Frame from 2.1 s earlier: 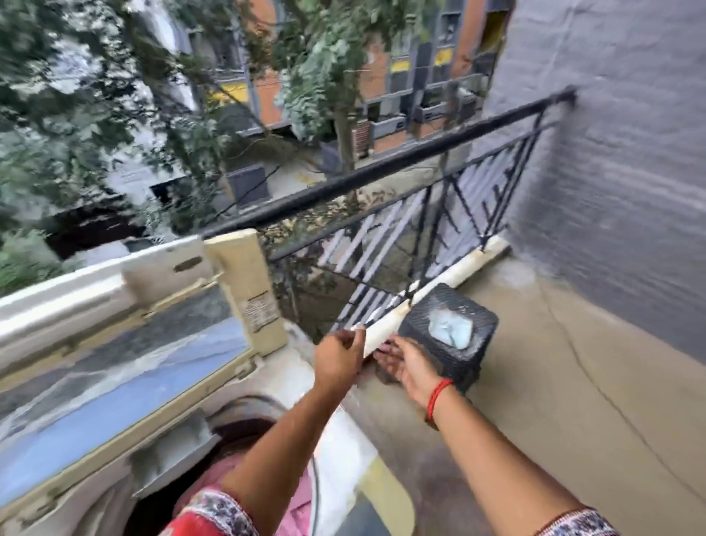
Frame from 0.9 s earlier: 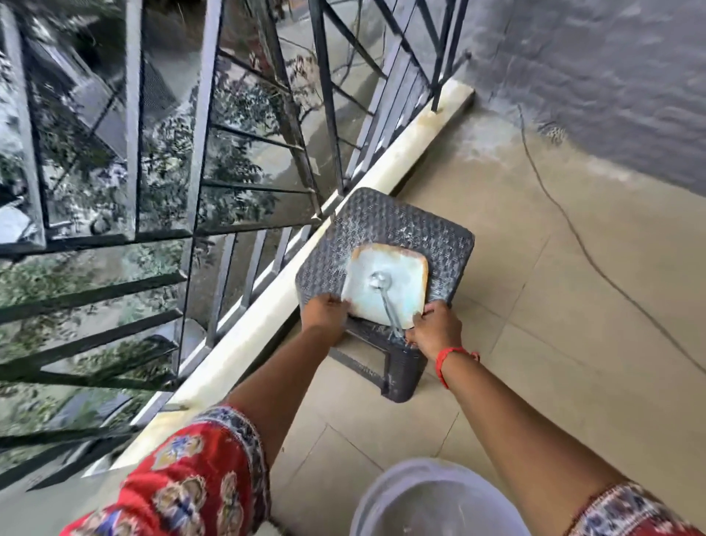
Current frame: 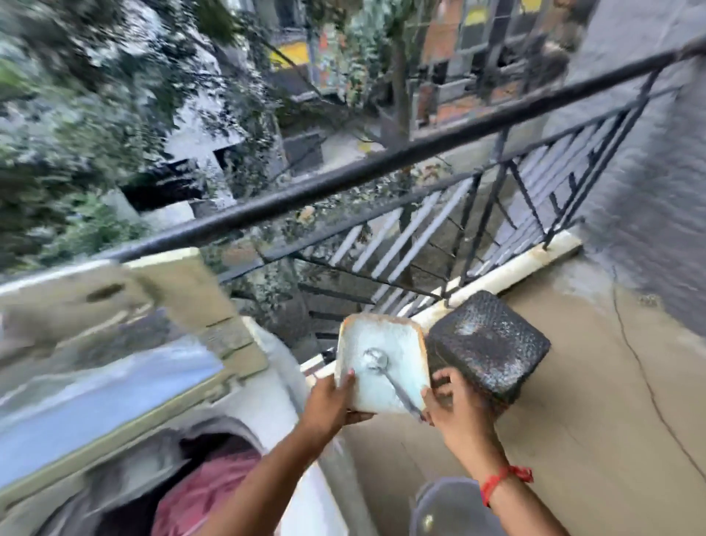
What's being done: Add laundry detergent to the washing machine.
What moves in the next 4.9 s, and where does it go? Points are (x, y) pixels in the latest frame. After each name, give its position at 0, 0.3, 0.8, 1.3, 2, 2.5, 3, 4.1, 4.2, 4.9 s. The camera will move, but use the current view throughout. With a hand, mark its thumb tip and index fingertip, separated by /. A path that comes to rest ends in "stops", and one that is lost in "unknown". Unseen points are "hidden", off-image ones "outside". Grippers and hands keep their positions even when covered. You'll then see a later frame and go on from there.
square detergent dish: (382, 364) (201, 475) outside outside outside outside outside outside outside outside
metal spoon: (390, 380) (214, 489) outside outside outside outside outside (121, 468) (95, 481) outside
left hand: (354, 369)/(361, 385) (181, 488)/(208, 503) outside outside outside outside outside outside outside outside
right hand: (422, 395)/(428, 385) (229, 519)/(242, 477) outside outside outside outside outside (151, 483)/(139, 489) (111, 486)/(111, 495) outside

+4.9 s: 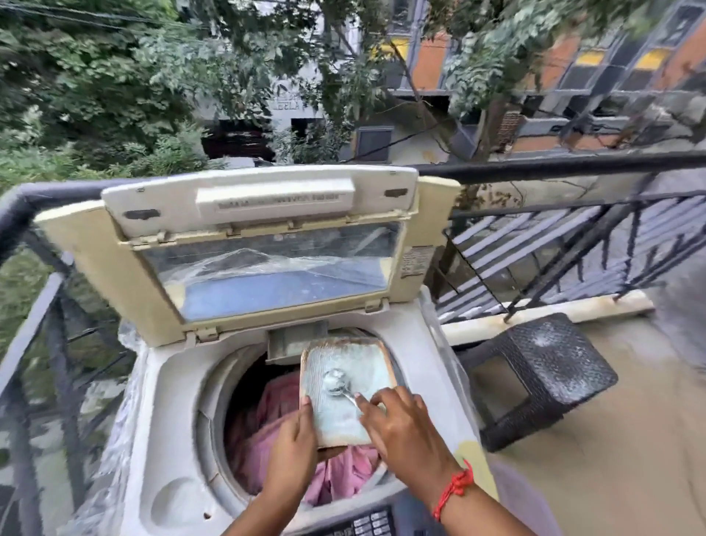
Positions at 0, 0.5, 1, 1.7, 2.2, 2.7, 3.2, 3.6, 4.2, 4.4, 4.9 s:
square detergent dish: (347, 390) (517, 391) (587, 388) (560, 368) stops
metal spoon: (345, 392) (521, 403) (587, 396) (559, 373) stops
left hand: (308, 397)/(336, 415) (489, 381)/(500, 405) (577, 364)/(575, 374) (560, 365)/(548, 353) unknown
right hand: (364, 423)/(356, 401) (563, 426)/(574, 414) (612, 416)/(618, 416) (567, 391)/(571, 389) unknown

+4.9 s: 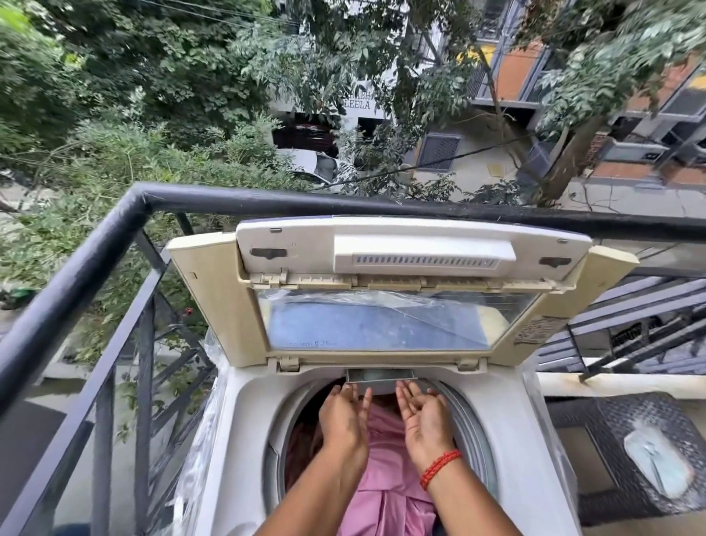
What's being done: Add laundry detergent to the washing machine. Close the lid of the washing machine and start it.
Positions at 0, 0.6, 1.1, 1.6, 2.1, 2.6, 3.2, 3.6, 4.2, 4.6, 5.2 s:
folding washing machine lid: (395, 301) (395, 301) (395, 301) (392, 296) (409, 343) (410, 456) (393, 492) (387, 486) (391, 492) stops
left hand: (354, 395)/(351, 386) (345, 384)/(344, 370) (340, 364)/(350, 353) (410, 236)/(375, 190) (420, 325)/(371, 321) outside/(375, 525) outside outside outside outside outside
right hand: (410, 402)/(420, 386) (394, 388)/(396, 369) (447, 337)/(445, 346) (454, 240)/(455, 217) (473, 329)/(468, 305) outside/(452, 535) outside outside outside outside outside

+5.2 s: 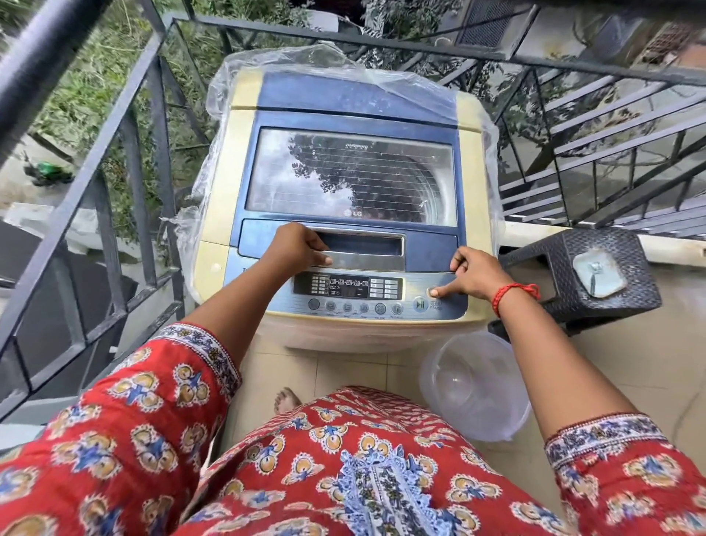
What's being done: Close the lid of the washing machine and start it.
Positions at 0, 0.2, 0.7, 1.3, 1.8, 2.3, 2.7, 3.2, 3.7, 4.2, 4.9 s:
left hand: (333, 263)/(323, 251) (332, 264)/(323, 253) (332, 263)/(323, 251) (331, 262)/(323, 251) (330, 223)/(340, 242) (330, 231)/(346, 255) (324, 228)/(343, 255) (325, 226)/(343, 255) (325, 227)/(342, 256) (325, 228)/(343, 255) (330, 229)/(344, 254)
right hand: (429, 296)/(452, 274) (429, 298)/(451, 274) (417, 306)/(442, 278) (417, 308)/(444, 278) (389, 236)/(368, 259) (369, 230)/(349, 257) stops

